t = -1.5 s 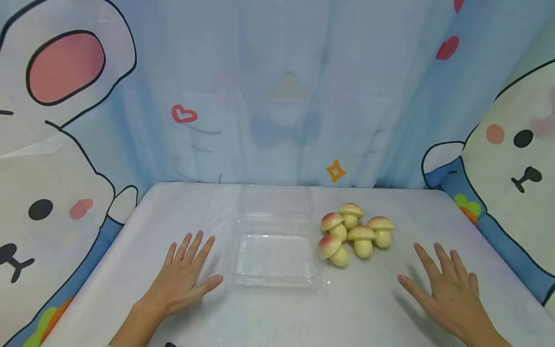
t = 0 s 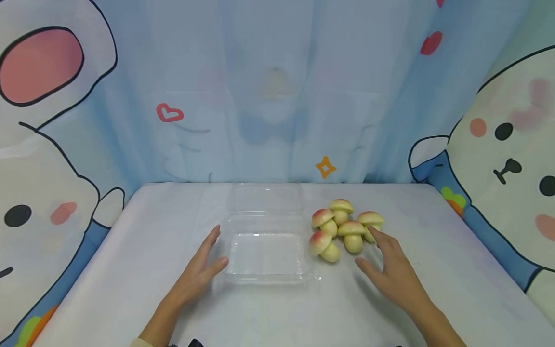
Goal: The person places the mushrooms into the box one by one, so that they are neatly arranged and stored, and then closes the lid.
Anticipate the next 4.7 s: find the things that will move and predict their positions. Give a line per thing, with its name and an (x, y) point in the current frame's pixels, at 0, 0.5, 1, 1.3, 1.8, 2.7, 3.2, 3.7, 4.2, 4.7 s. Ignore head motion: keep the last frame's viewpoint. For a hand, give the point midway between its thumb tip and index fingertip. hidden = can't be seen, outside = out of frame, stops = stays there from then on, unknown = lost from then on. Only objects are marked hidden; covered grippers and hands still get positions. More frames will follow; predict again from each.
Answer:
cream toy mushroom with red-tipped cap: (324, 247) (324, 247) (324, 247) (324, 247) (325, 246) (331, 234) (332, 228) (329, 223) (324, 221) (317, 218)
right hand: (374, 238) (357, 237) (342, 241) (339, 243) (342, 242) (349, 233) (350, 228) (348, 222) (342, 220) (335, 218)

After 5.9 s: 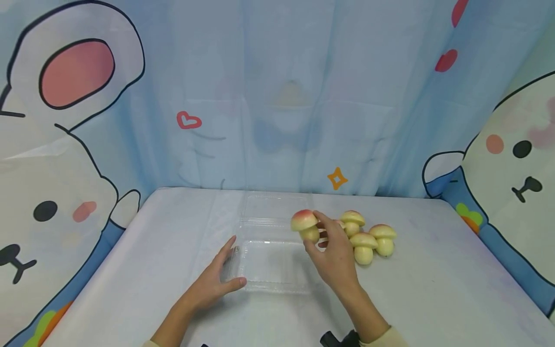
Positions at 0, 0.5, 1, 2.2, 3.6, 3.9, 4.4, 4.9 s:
cream toy mushroom with red-tipped cap: (306, 226) (297, 227) (288, 228) (268, 234) (258, 237) (258, 238) (256, 241) (254, 243)
right hand: (325, 224) (315, 225) (307, 226) (287, 230) (276, 234) (276, 235) (274, 237) (272, 238)

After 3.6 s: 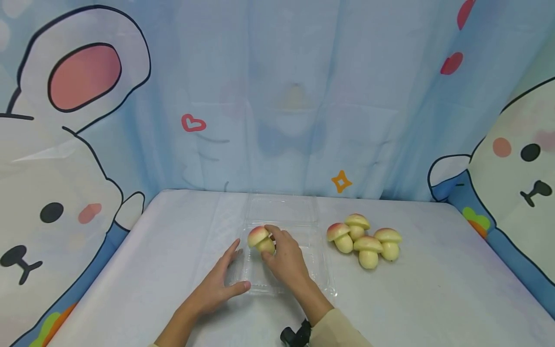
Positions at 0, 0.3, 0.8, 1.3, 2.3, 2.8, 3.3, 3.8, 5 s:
right hand: (280, 237) (280, 238) (278, 240) (276, 241) (276, 241) (279, 240) (282, 238) (286, 235) (300, 228)

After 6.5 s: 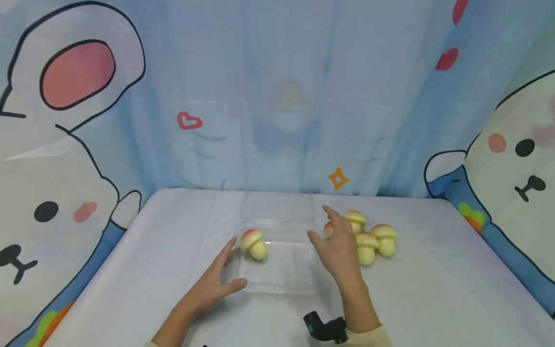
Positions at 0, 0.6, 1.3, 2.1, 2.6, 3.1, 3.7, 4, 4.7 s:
right hand: (332, 218) (341, 216) (355, 216) (368, 219) (373, 222) (377, 224) (380, 229) (380, 232) (378, 238)

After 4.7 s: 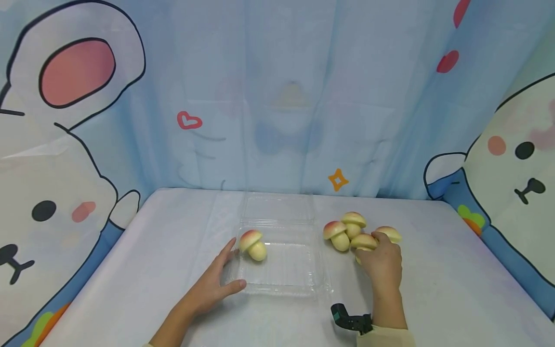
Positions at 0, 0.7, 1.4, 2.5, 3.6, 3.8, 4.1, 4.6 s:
cream toy mushroom with red-tipped cap: (364, 249) (364, 248) (364, 245) (362, 238) (350, 229) (347, 228) (342, 227) (333, 228)
right hand: (377, 240) (381, 242) (381, 239) (379, 233) (365, 224) (362, 224) (358, 224) (350, 223)

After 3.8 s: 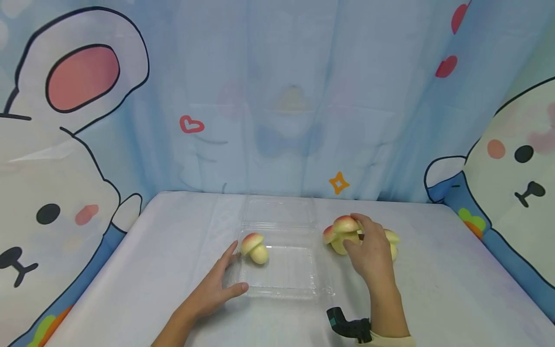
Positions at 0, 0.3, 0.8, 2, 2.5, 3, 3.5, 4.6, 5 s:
cream toy mushroom with red-tipped cap: (348, 230) (343, 230) (334, 230) (324, 230) (317, 231) (312, 232) (304, 233) (288, 240) (284, 242)
right hand: (363, 227) (358, 227) (351, 226) (340, 225) (333, 226) (328, 228) (321, 229) (305, 236) (301, 239)

